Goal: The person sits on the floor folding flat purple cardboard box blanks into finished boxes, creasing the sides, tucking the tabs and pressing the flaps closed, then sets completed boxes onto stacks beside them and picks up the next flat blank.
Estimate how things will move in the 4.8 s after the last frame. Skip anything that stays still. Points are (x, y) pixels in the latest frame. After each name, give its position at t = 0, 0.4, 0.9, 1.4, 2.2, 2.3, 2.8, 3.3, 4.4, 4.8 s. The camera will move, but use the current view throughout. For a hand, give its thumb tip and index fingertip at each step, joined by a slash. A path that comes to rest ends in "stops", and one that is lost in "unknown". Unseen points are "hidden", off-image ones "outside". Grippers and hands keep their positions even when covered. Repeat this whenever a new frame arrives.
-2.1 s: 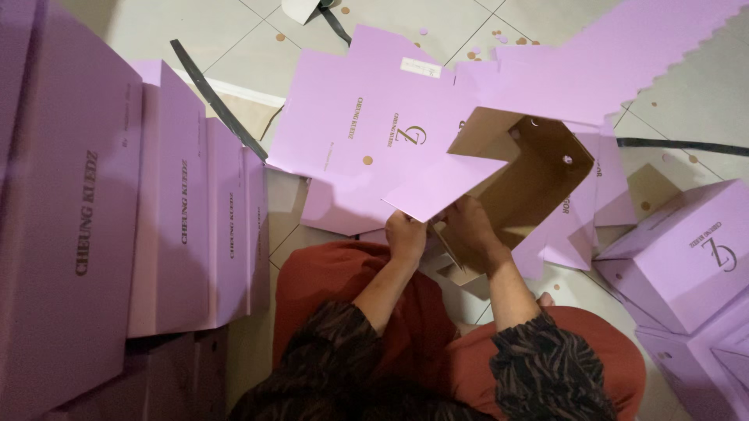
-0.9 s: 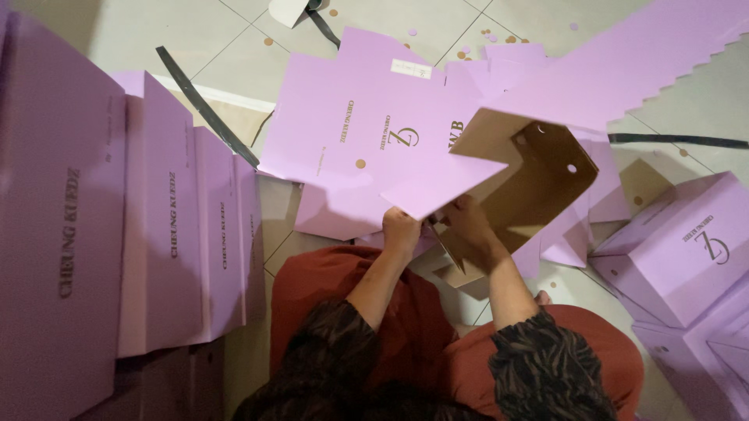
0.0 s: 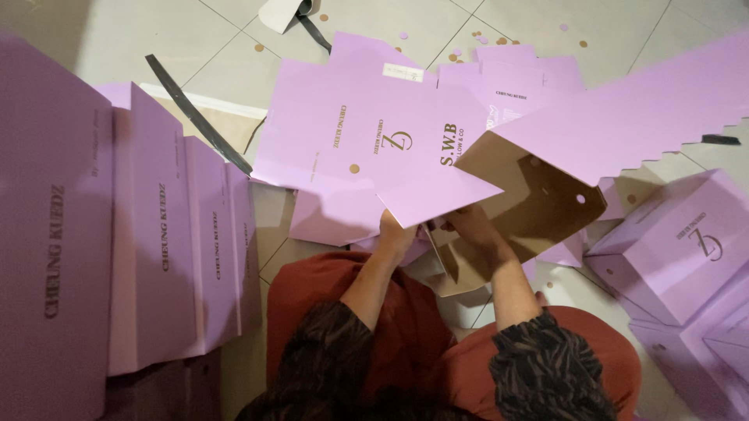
purple cardboard box with open lid: (527, 181) (527, 198) (529, 201) (529, 203) (518, 204) (516, 206) (513, 204) (504, 191) (481, 163) (404, 113)
left hand: (421, 208)/(420, 214) (427, 206)/(429, 211) (431, 206)/(427, 218) (431, 213)/(430, 222) (433, 213)/(420, 213) (431, 214)/(423, 205) (431, 215)/(423, 205) (429, 209)/(419, 213) (390, 183)/(388, 183) (361, 166)/(358, 167)
right hand: (434, 200)/(431, 206) (431, 202)/(432, 212) (439, 205)/(432, 203) (437, 209)/(433, 209) (422, 217)/(423, 225) (421, 216)/(419, 221) (424, 225)/(420, 226) (423, 213)/(422, 211) (457, 249)/(439, 217) (437, 237)/(440, 223)

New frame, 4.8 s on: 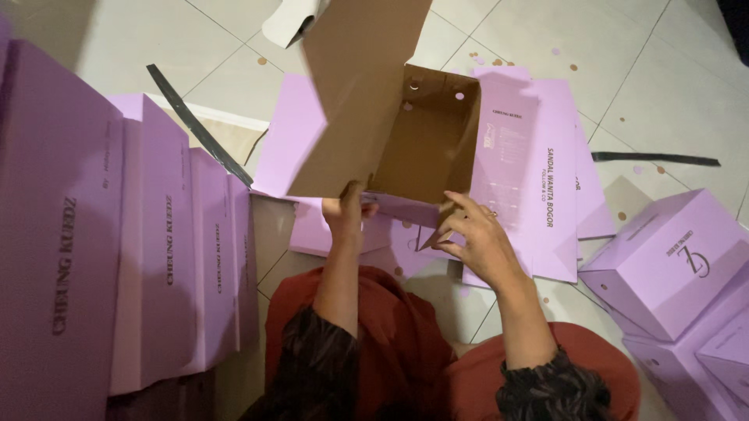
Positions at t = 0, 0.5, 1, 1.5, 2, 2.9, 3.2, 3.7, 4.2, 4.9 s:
purple cardboard box with open lid: (404, 129) (409, 131) (393, 134) (382, 142) (375, 145) (376, 152) (399, 145) (483, 156) (508, 178) (506, 177)
left hand: (359, 179)/(356, 180) (419, 244)/(410, 221) (436, 224)/(428, 217) (427, 222)/(419, 218) (430, 228)/(441, 223) (439, 229)/(445, 210) (431, 227)/(437, 225) (416, 225)/(420, 211) (421, 229)/(413, 237) (416, 225)/(412, 222)
right hand: (435, 252)/(438, 238) (452, 245)/(471, 220) (456, 225)/(482, 218) (475, 205)/(497, 216) (461, 226)/(466, 205) (454, 239)/(457, 197) (456, 238)/(466, 210) (436, 251)/(447, 252) (423, 254)/(422, 251) (417, 237)/(415, 238)

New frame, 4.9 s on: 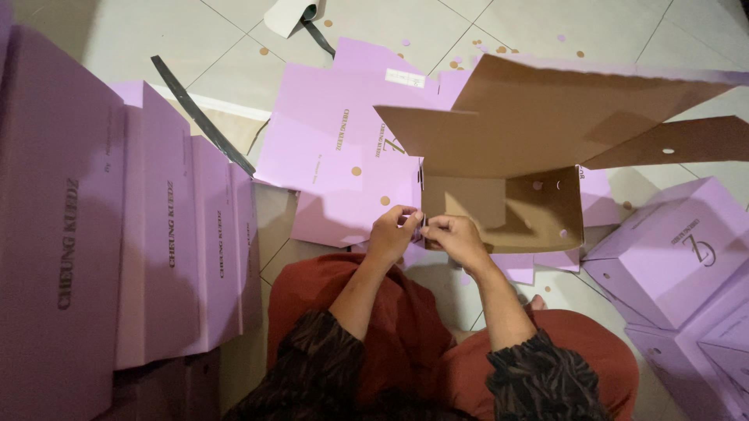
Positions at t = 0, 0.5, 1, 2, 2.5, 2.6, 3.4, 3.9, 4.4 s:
purple cardboard box with open lid: (509, 166) (508, 168) (508, 170) (513, 172) (519, 165) (521, 163) (529, 162) stops
left hand: (418, 214)/(415, 213) (417, 214)/(411, 221) (415, 217)/(408, 222) (420, 223)/(412, 226) (432, 228)/(424, 232) (432, 226)/(424, 230) (444, 229)/(434, 231) stops
right hand: (420, 226)/(417, 228) (423, 221)/(418, 224) (420, 223)/(419, 229) (424, 222)/(426, 226) (437, 229)/(437, 231) (435, 227)/(434, 229) (448, 239)/(450, 231) (445, 233)/(442, 226) (448, 231)/(447, 232)

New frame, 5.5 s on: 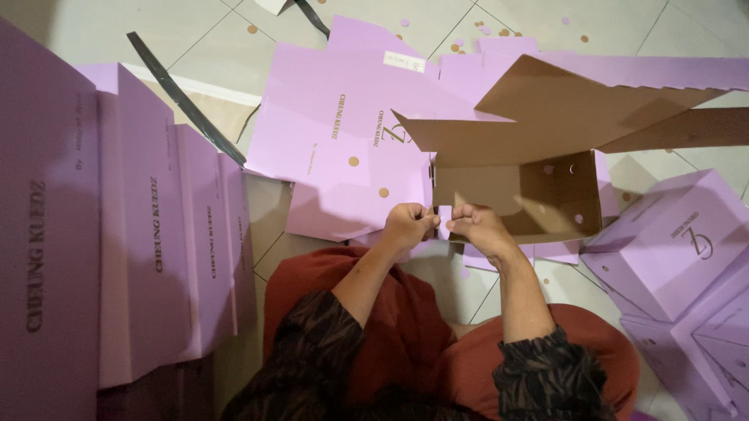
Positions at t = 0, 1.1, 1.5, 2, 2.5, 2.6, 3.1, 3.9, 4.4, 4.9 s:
purple cardboard box with open lid: (524, 154) (522, 154) (522, 153) (533, 154) (534, 158) (534, 158) (539, 162) (534, 162) (522, 160) (496, 154)
left hand: (438, 218)/(435, 226) (436, 219)/(429, 229) (436, 217)/(432, 227) (438, 217)/(431, 227) (446, 217)/(438, 226) (449, 213)/(443, 223) (444, 217)/(439, 228) (441, 222)/(434, 230) (443, 214)/(417, 225) (425, 221)/(408, 224)
right hand: (441, 220)/(437, 215) (435, 217)/(433, 210) (438, 214)/(436, 210) (444, 218)/(444, 224) (443, 218)/(444, 221) (441, 217)/(444, 221) (443, 220)/(441, 219) (438, 220)/(440, 222) (435, 221)/(433, 214) (427, 230)/(426, 229)

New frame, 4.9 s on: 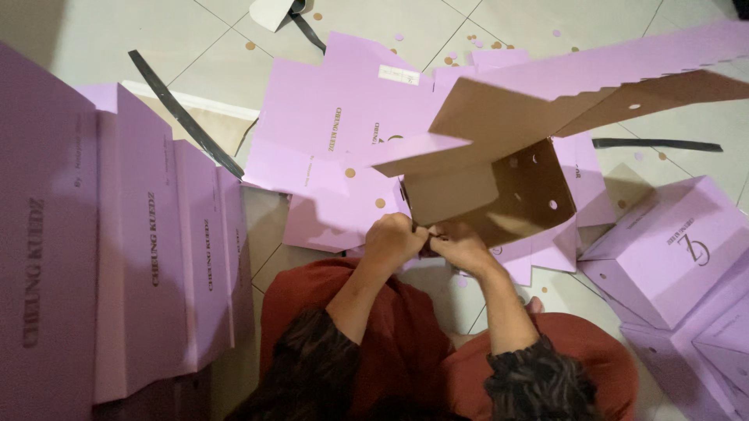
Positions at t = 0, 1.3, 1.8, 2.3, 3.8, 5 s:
purple cardboard box with open lid: (491, 164) (447, 157) (424, 140) (428, 130) stops
left hand: (423, 230)/(406, 234) (392, 221)/(380, 228) (380, 211)/(373, 228) (377, 206)/(373, 221) (388, 201)/(381, 220) (387, 203)/(383, 222)
right hand: (424, 239)/(424, 238) (454, 243)/(464, 223) outside outside outside (610, 413)/(588, 419)

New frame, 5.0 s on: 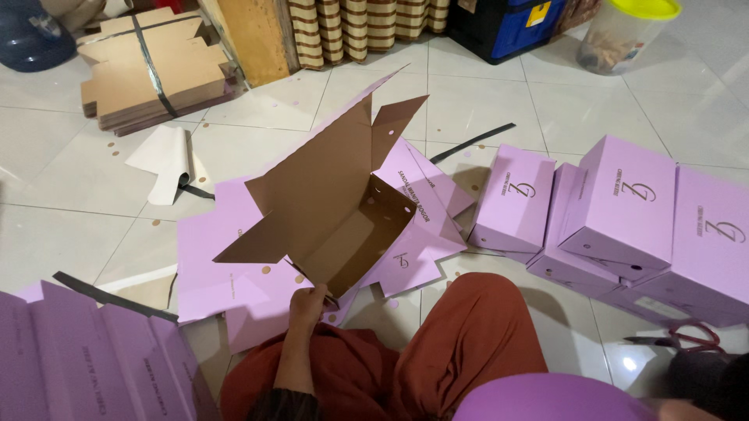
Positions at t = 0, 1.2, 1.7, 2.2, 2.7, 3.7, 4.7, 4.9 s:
purple cardboard box with open lid: (328, 210) (341, 207) (362, 214) (366, 227) (353, 214) (343, 242) stops
purple plastic cup: (550, 401) (630, 324) (606, 334) hidden hidden hidden hidden hidden
left hand: (324, 283)/(329, 300) (335, 287)/(333, 304) (320, 290)/(309, 291) (312, 297)/(305, 288) (281, 244)/(254, 227) (275, 286)/(277, 241) (289, 284)/(234, 230) (284, 287)/(239, 232)
right hand: (583, 344)/(579, 363) (655, 316)/(662, 322) (592, 291)/(607, 293) (438, 188)/(466, 170) (427, 196)/(428, 161) (426, 222)/(416, 181) (443, 178)/(426, 153) (451, 176)/(426, 158)

